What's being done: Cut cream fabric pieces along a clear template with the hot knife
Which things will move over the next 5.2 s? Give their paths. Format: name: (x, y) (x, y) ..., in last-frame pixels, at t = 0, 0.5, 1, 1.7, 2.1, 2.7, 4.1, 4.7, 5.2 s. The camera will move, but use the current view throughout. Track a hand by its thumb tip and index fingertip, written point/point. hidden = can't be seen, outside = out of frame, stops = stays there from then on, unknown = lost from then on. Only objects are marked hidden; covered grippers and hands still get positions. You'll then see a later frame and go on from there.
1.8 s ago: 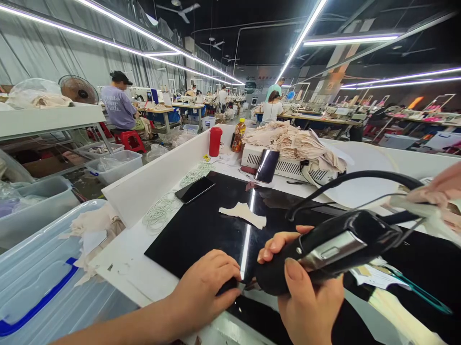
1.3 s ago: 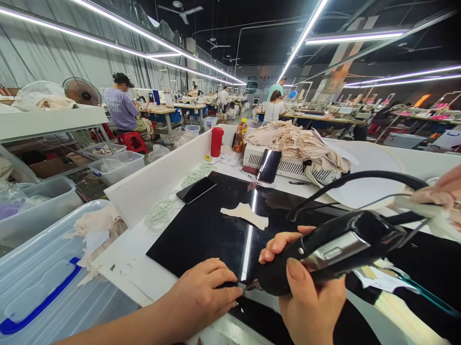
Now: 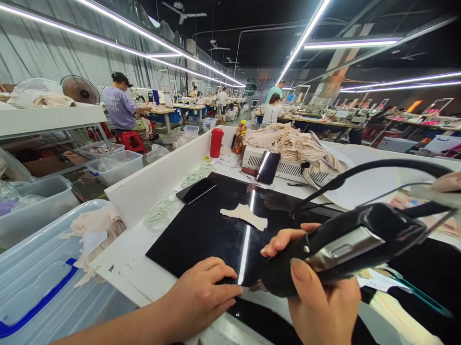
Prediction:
black electric hot knife: (337, 249) (370, 223) (343, 195) (402, 263) (373, 262) (362, 261) (341, 281) (410, 277) (391, 271)
clear plastic template: (265, 301) (271, 298) (270, 299) (271, 300) (267, 302) (266, 302) (255, 308) (257, 285) (256, 289)
left hand: (235, 300)/(245, 294) (249, 274)/(255, 276) (248, 276)/(251, 280) (251, 308)/(269, 281) (252, 322)/(271, 286) (248, 327)/(273, 287) (249, 338)/(277, 284) (241, 260)/(244, 266) (259, 303)/(267, 285)
right hand: (289, 251)/(302, 232) (332, 220)/(339, 207) (315, 190)/(322, 182) (353, 250)/(364, 236) (327, 252)/(341, 237) (312, 253)/(326, 239) (304, 271)/(312, 253) (355, 261)/(376, 255) (333, 258)/(355, 248)

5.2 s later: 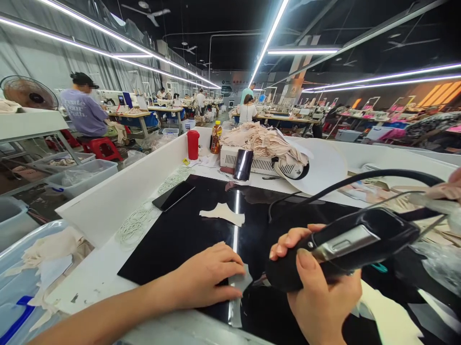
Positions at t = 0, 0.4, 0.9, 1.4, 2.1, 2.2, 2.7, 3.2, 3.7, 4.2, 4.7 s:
black electric hot knife: (337, 248) (314, 241) (322, 243) (324, 256) hidden (342, 278) (364, 255) (332, 256) (351, 263) (334, 266) hidden
clear plastic template: (238, 287) (238, 288) (238, 291) (237, 290) (239, 289) (244, 281) (255, 285) (252, 283) (254, 283) (251, 283) (248, 285)
left hand: (241, 301)/(248, 281) (245, 333)/(257, 284) (244, 336)/(258, 283) (245, 336)/(257, 282) (242, 323)/(254, 281) (241, 298)/(249, 278) (245, 296)/(252, 296) (245, 303)/(255, 297) (240, 318)/(260, 302) (240, 323)/(258, 301) (243, 324)/(254, 304)
right hand: (295, 244)/(312, 232) (285, 245)/(301, 232) (283, 247)/(300, 233) (281, 259)/(298, 242) (292, 276)/(304, 255) (300, 269)/(313, 251) (318, 244)/(337, 234) (293, 256)/(309, 242) (302, 253)/(318, 239) (289, 257)/(305, 242) (290, 262)/(305, 245)

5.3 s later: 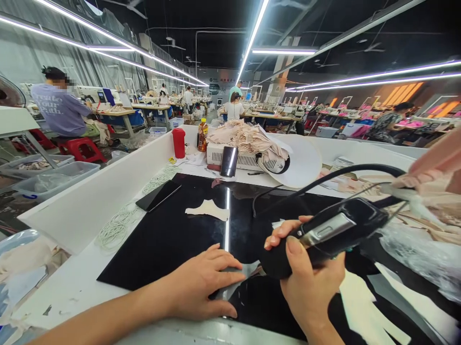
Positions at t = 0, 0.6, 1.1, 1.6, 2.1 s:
black electric hot knife: (322, 236) (337, 231) (345, 224) (389, 220) (389, 220)
clear plastic template: (239, 276) (240, 276) (232, 275) (226, 266) (212, 214)
left hand: (236, 323)/(250, 280) (233, 320)/(250, 281) (224, 271)/(232, 256) (223, 262)/(223, 261) (211, 217)/(209, 208)
right hand: (285, 232)/(303, 224) (297, 227)/(317, 221) (292, 225)/(308, 218) (232, 253)/(226, 240) (221, 216)/(221, 222)

